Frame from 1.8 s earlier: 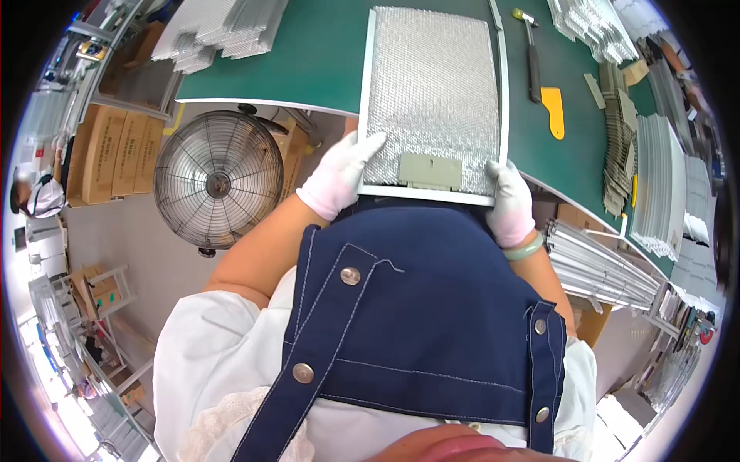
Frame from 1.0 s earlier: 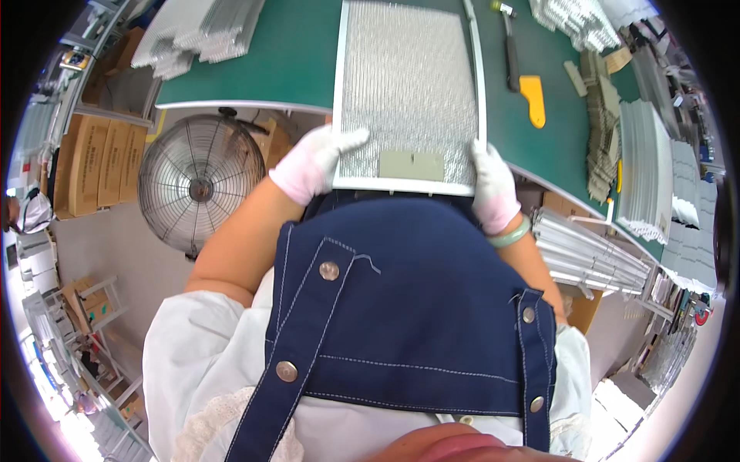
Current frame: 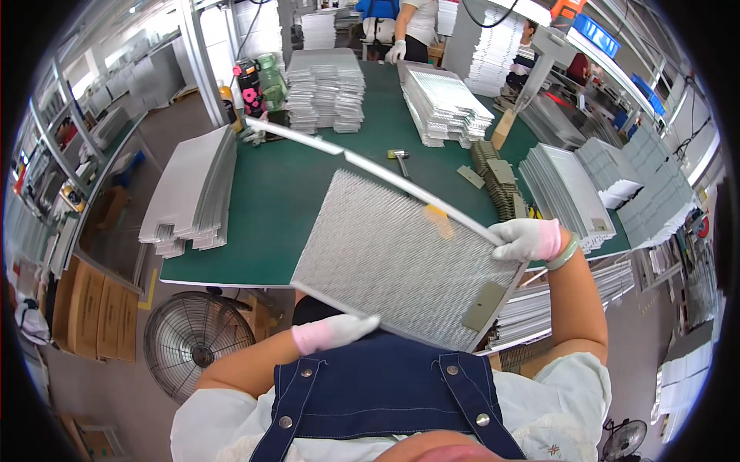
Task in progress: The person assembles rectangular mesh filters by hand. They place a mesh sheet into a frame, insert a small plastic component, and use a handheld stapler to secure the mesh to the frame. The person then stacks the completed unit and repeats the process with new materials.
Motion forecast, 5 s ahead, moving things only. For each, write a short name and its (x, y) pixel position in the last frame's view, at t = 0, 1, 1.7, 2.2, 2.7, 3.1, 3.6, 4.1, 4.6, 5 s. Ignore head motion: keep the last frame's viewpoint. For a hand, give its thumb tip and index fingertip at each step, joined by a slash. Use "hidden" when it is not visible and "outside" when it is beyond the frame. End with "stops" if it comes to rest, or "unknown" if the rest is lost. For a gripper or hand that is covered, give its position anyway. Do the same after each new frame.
framed mesh filter: (405, 256) (387, 294) (375, 298) (369, 297) (375, 206) (395, 173) (422, 324) (413, 318) (408, 184) (382, 173)
left hand: (379, 322)/(375, 325) (401, 235)/(379, 222) (351, 234)/(335, 228) (337, 232)/(327, 199) (308, 223)/(310, 208) (352, 197)/(350, 178) (356, 306)/(366, 286) (354, 291)/(359, 274) (366, 144)/(372, 123) (351, 134)/(353, 124)
right hand: (492, 253)/(481, 245) (432, 239)/(453, 236) (394, 233)/(409, 229) (394, 235)/(411, 235) (457, 182)/(450, 188) (428, 213)/(424, 197) (424, 264)/(410, 255) (425, 260)/(417, 253) (416, 256)/(412, 238) (453, 128)/(456, 130)

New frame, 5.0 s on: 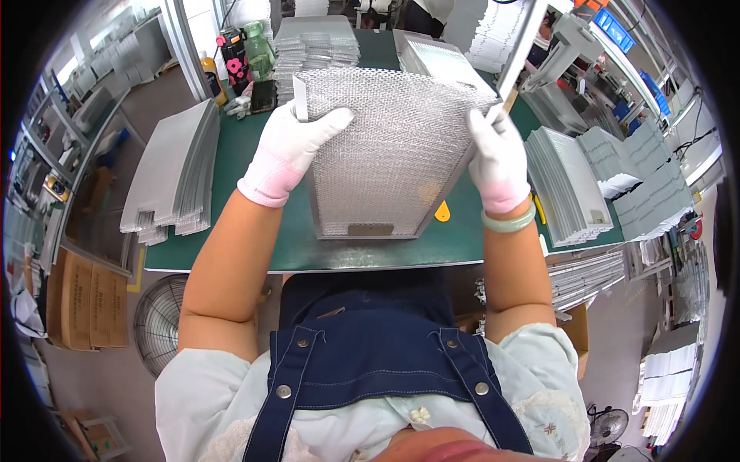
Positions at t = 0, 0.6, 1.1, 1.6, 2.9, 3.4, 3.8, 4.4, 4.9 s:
framed mesh filter: (384, 156) (388, 151) (388, 148) (390, 149) (380, 148) (377, 150) (378, 154) (363, 159) (368, 158)
left hand: (351, 112)/(353, 100) (352, 112)/(350, 98) (353, 115)/(353, 97) (354, 117)/(357, 102) (334, 87)/(312, 51) (339, 90)/(315, 55) (338, 102)/(315, 67) (338, 101)/(315, 70) (329, 115)/(300, 80)
right hand: (467, 112)/(469, 113) (465, 101)/(495, 72) (473, 103)/(471, 75) (454, 104)/(443, 76) (456, 99)/(451, 79) (457, 103)/(452, 81) (458, 106)/(455, 86) (378, 89)/(388, 70) (386, 88)/(389, 63)

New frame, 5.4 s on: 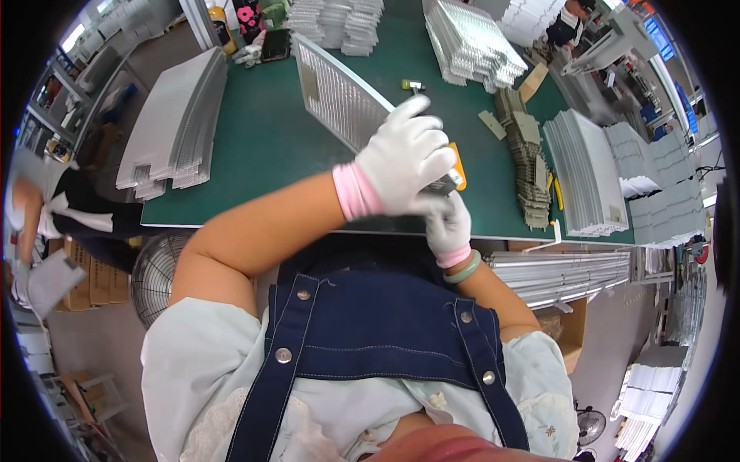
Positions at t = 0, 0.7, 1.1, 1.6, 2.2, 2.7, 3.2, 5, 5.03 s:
framed mesh filter: (353, 110) (356, 114) (359, 117) (360, 113) (365, 112) (366, 103) (376, 115) (386, 116) (387, 114)
small black-handled mallet: (415, 90) (430, 102) (520, 174) (508, 164) (487, 155) (496, 176) stops
orange power screwdriver with grey feeder: (619, 40) (619, 40) (619, 40) (619, 40) (605, 28) (590, 14) (535, 93) (507, 101) (505, 102)
left hand: (449, 199)/(446, 163) (448, 191)/(434, 162) (452, 186)/(439, 158) (456, 188)/(439, 166) (446, 194)/(435, 169) (443, 192)/(440, 167) (477, 176)/(485, 148) (480, 172)/(482, 140) (479, 173)/(481, 141)
right hand: (430, 203)/(430, 192) (426, 118)/(433, 113) (549, 189)/(550, 168) (553, 189)/(549, 167) (482, 167)/(483, 157) unknown

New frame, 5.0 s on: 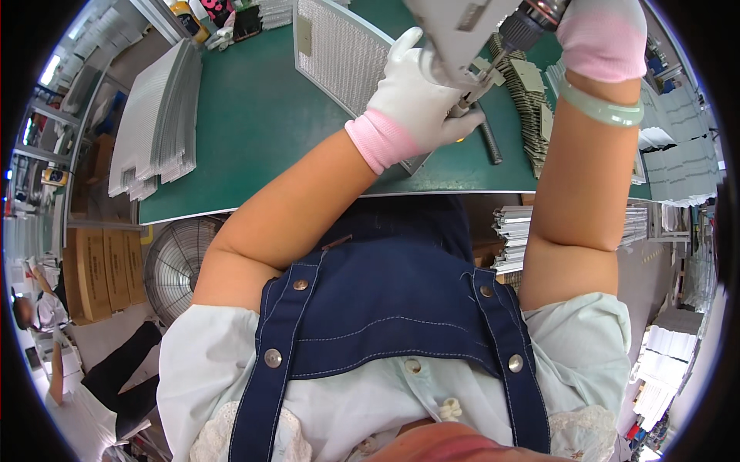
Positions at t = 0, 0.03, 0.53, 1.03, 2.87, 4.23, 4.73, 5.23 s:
framed mesh filter: (358, 69) (359, 68) (334, 148) (369, 111) (474, 193) (437, 191) (278, 87) (275, 102)
small black-handled mallet: (487, 133) (487, 133) (487, 133) (487, 133) (487, 133) (487, 133) (473, 105) outside
orange power screwdriver with grey feeder: (480, 23) (477, 24) (563, 1) (615, 39) (562, 92) hidden hidden hidden
left hand: (474, 120)/(473, 84) (473, 121)/(472, 85) (395, 170)/(394, 144) (331, 31)/(309, 17) (458, 169)/(444, 146) (423, 179)/(412, 153) (211, 139)/(203, 135) (227, 162)/(224, 155)

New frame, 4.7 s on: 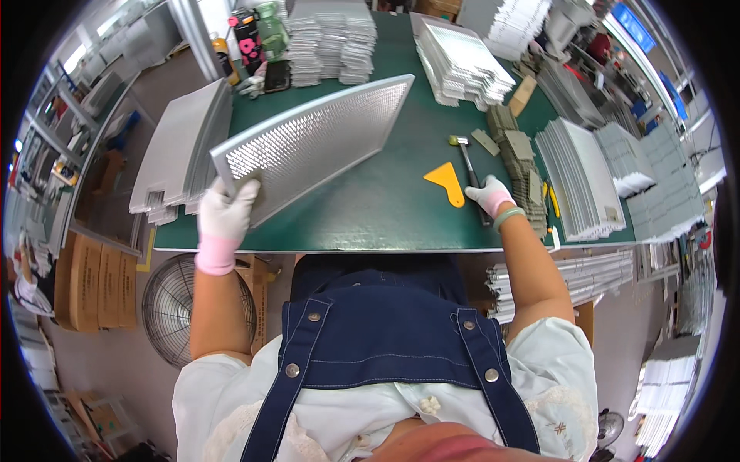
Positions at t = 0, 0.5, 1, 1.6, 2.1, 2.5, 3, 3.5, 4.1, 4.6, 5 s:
framed mesh filter: (314, 148) (309, 160) (330, 172) (349, 190) (402, 163) (602, 177) (599, 178) (592, 166) stops
small black-handled mallet: (472, 176) (457, 57) (463, 115) (431, 137) (451, 149) stops
notched mesh sheet: (176, 141) (176, 141) (176, 141) (176, 141) (176, 141) (176, 141) (176, 141) (176, 141) (179, 144) (243, 121) (361, 174)
left hand: (251, 183)/(242, 178) (260, 208)/(254, 200) (325, 237)/(336, 214) (363, 256)/(379, 237) (407, 253)/(406, 204) (355, 237)/(354, 209) (355, 238)/(354, 208) (163, 155)/(150, 138) (145, 196)/(132, 185) (182, 173)/(175, 161) (356, 230)/(336, 206)
right hand: (470, 191)/(484, 187) (474, 93)/(483, 83) (473, 146)/(485, 140) (443, 155)/(451, 147) (440, 207)/(438, 206) (627, 224)/(617, 222) (628, 213)/(627, 224) (448, 240)/(453, 220) (424, 233)/(425, 215) (424, 227)/(425, 208) (425, 232)/(426, 203)

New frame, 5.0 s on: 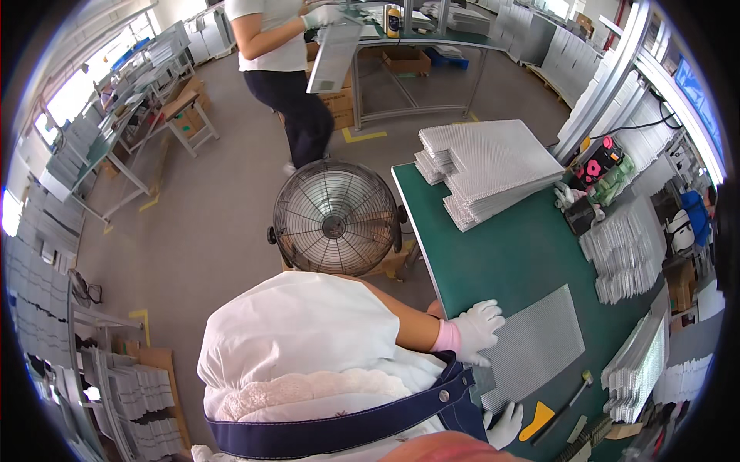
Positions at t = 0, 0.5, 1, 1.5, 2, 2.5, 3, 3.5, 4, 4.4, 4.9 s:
notched mesh sheet: (636, 237) (636, 237) (636, 237) (636, 237) (636, 237) (636, 237) (636, 237) (636, 237) (645, 219) (667, 206) (676, 181)
left hand: (481, 366)/(496, 339) (483, 363)/(498, 349) (478, 355)/(482, 346) (478, 356)/(490, 345) (408, 330)/(404, 327) (428, 331)/(421, 328) (427, 329)/(418, 327) (506, 311)/(495, 293) (633, 212)/(622, 189) (668, 203)/(659, 180) (678, 195)/(673, 187)
right hand: (489, 415)/(515, 405) (495, 413)/(512, 407) (486, 414)/(502, 408) (488, 410)/(502, 407) (485, 409)/(502, 406) (488, 408)/(502, 407) (487, 408)/(502, 406) (484, 410)/(503, 407) (472, 407)/(487, 404) stops

